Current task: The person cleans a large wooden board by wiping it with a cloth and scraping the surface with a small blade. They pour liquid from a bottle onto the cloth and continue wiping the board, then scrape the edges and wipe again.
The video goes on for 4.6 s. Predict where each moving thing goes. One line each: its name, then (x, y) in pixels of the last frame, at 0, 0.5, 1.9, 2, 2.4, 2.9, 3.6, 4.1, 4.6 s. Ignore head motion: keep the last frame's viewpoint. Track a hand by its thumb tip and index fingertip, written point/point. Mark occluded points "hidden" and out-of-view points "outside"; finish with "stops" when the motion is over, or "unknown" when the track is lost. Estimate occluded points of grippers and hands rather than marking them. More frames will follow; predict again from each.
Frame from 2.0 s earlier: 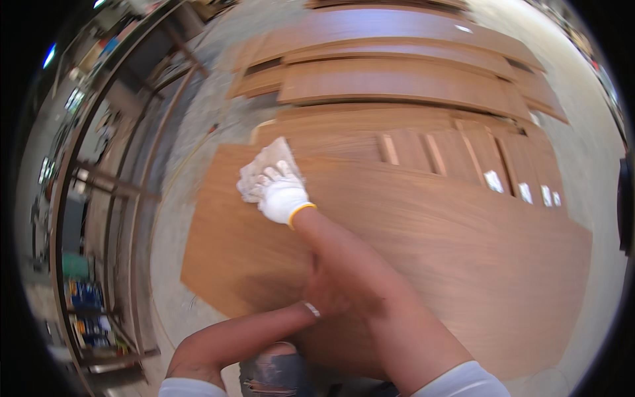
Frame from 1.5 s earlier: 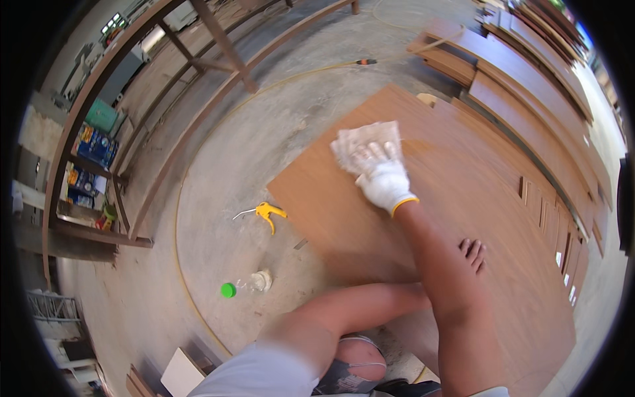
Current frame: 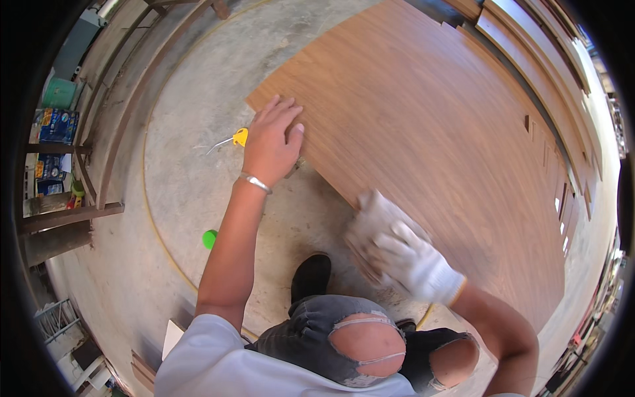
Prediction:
large wooden board: (437, 144) (437, 144) (403, 151) (408, 151) (402, 152) (439, 145) (459, 151) (439, 156) (441, 168)
beige cloth: (382, 236) (377, 228) (388, 8) (402, 0) (391, 4) (266, 100) (267, 92) (402, 248) (402, 247)
left hand: (295, 125)/(295, 108) (303, 123)/(299, 97) (263, 115)/(257, 114) (268, 113)/(262, 112) (263, 117)/(258, 116) (274, 129)/(268, 121) (284, 125)/(287, 119) (267, 117)/(253, 105) (274, 80)/(259, 76)
right hand: (392, 278)/(378, 260) (397, 270)/(376, 252) (373, 27)/(361, 16) (392, 18)/(385, 7) (390, 10)/(387, 3) (252, 114)/(248, 110) (283, 103)/(274, 87) (424, 287)/(415, 271) (406, 285)/(403, 258)

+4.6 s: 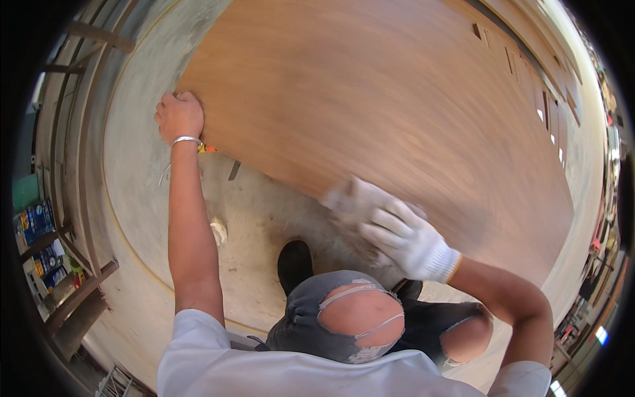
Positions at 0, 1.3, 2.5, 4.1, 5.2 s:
large wooden board: (397, 109) (391, 113) (399, 141) (388, 87) (388, 87)
beige cloth: (367, 216) (306, 189) (492, 288) (537, 225) (386, 210)
left hand: (182, 94)/(171, 95) (172, 104)/(168, 106) (138, 148)/(142, 153) (274, 182)/(281, 187) (334, 272)/(336, 264)
right hand: (385, 255)/(370, 229) (331, 229)/(312, 210) (493, 302)/(497, 291) (527, 228)/(536, 221) (377, 266)/(368, 246)

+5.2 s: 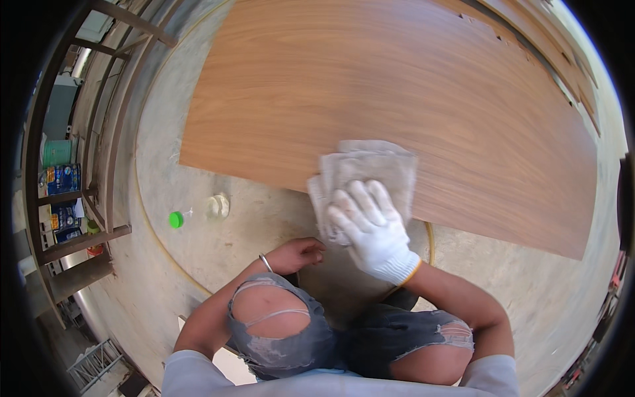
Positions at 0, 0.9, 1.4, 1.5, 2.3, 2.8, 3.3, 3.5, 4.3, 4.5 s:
beige cloth: (364, 184) (487, 109) (462, 113) stops
small metal blade: hidden hidden hidden hidden (323, 252) (432, 226) (452, 224) (462, 228) (429, 220) (473, 235)
left hand: (319, 256)/(324, 250) (256, 199)/(254, 191) (233, 142)/(244, 127) (229, 145)/(238, 131) (315, 248)/(319, 246) (231, 175)/(241, 172) (218, 169)/(227, 168) (218, 169)/(229, 165) (219, 170)/(228, 169) (197, 166)/(205, 162)
right hand: (350, 238)/(338, 211) (481, 131)/(490, 105) (448, 198)/(430, 164) (411, 218)/(390, 200) (340, 264)/(337, 250) (429, 239)/(419, 240) (450, 233)/(440, 238) (460, 233)/(449, 240) (424, 229)/(420, 232) (467, 238)/(458, 239)

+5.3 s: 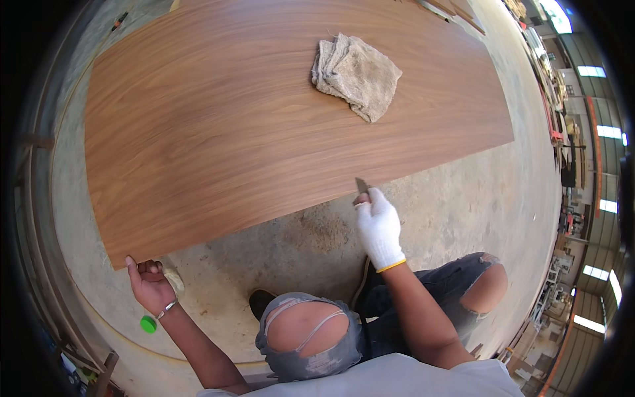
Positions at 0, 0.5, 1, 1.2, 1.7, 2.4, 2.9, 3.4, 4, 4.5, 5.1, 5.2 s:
small metal blade: (361, 187) (282, 207) (323, 193) (300, 200) (245, 219) (313, 203) (253, 216) (218, 229) (190, 242) (255, 274) (305, 240) (306, 250)
left hand: (125, 257)/(134, 256) (127, 256)/(138, 260) (129, 255)/(141, 258) (129, 257)/(141, 260) (132, 255)/(142, 257) (132, 255)/(143, 255) (132, 256)/(143, 259) (133, 253)/(144, 256) (134, 253)/(146, 256) (162, 274)/(146, 260) (239, 261)/(217, 227) (249, 260)/(232, 223)
right hand: (361, 197)/(361, 201) (284, 225)/(294, 216) (321, 206)/(328, 208) (297, 215)/(308, 218) (246, 236)/(257, 234) (306, 218)/(305, 222) (251, 235)/(259, 236) (218, 246)/(227, 246) (190, 259)/(199, 253) (267, 277)/(269, 268) (316, 245)/(316, 238) (316, 252)/(316, 245)

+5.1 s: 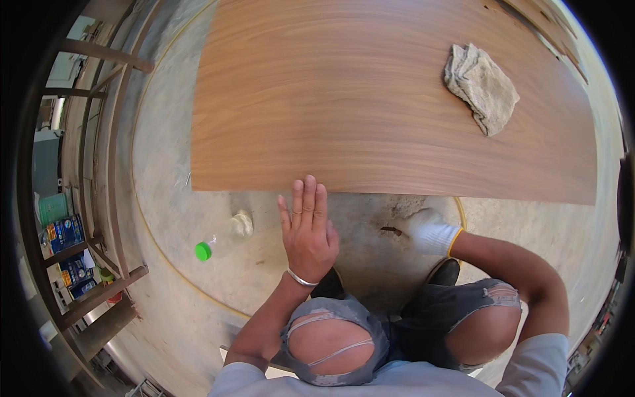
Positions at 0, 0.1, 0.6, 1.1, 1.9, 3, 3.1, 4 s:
small metal blade: (390, 229) (386, 239) (417, 221) (413, 194) (391, 187) (405, 190) (385, 188) (309, 182)
left hand: (325, 224)/(320, 183) (336, 226)/(336, 185) (357, 237)/(368, 218) (252, 200)/(259, 189) (235, 183)/(246, 181) (238, 186)/(247, 191) (239, 185)/(248, 191) (238, 183)/(249, 183)
right hand: (399, 237)/(400, 231) (395, 244)/(396, 238) (425, 231)/(423, 232) (412, 210)/(415, 212) (387, 204)/(393, 208) (389, 205)/(390, 210) (372, 206)/(377, 208) (308, 198)/(316, 203)

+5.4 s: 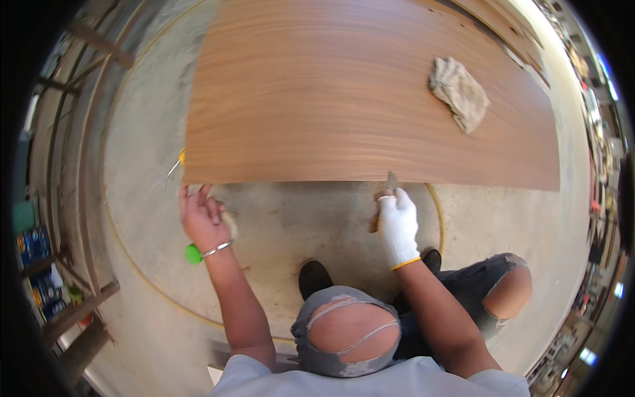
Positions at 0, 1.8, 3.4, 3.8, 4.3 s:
small metal blade: (391, 181) (398, 239) (456, 186) (439, 184) (351, 222)
left hand: (192, 192)/(189, 176) (231, 201)/(235, 188) (265, 177)/(267, 181) (262, 182)/(264, 181) (280, 190)/(282, 183)
right hand: (384, 191)/(376, 198) (409, 241)/(400, 239) (451, 193)/(449, 194) (435, 193)/(434, 192) (358, 225)/(351, 223)

